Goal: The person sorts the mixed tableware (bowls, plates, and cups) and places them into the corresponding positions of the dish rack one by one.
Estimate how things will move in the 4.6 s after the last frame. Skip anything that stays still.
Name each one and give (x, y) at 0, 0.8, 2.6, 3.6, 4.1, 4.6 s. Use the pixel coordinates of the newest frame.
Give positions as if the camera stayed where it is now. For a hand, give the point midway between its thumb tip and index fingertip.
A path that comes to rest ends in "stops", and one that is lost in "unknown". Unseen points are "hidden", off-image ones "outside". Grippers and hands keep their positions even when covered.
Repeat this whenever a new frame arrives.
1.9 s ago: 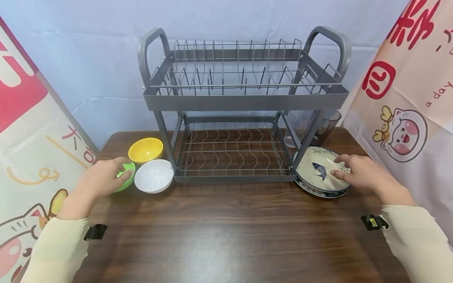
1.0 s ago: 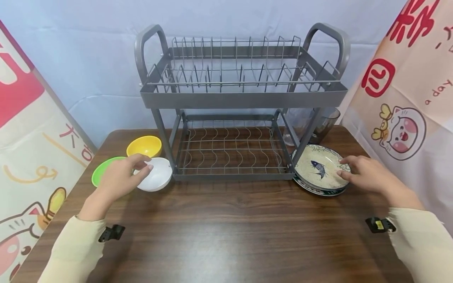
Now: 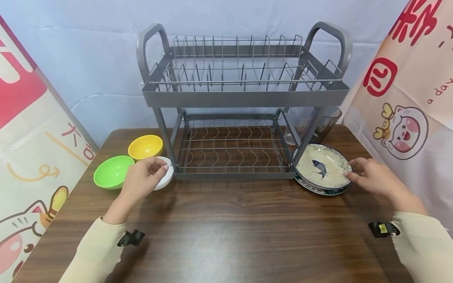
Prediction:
left hand: (171, 167) (179, 166) (180, 170) stops

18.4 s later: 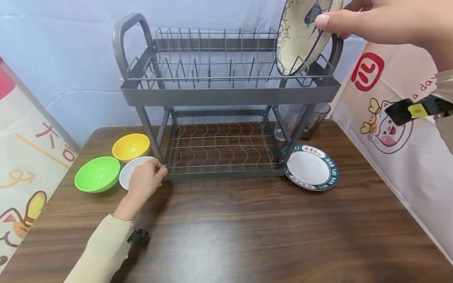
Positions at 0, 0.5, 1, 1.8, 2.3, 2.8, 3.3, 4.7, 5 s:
right hand: (331, 20) (351, 42) (358, 70) (346, 114) (339, 131) (338, 139) (336, 150) (331, 165) (332, 165)

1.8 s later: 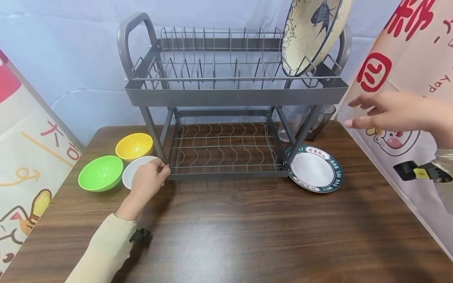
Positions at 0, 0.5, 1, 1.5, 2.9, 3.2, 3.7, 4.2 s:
right hand: (353, 116) (345, 133) (345, 141) (342, 153) (337, 168) (338, 168) (341, 166) (341, 166)

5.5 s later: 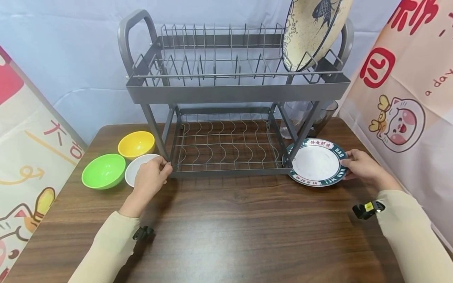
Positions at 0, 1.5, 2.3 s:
white plate with teal lettered rim: (316, 162) (323, 157) (328, 149)
right hand: (345, 160) (355, 153) (364, 146)

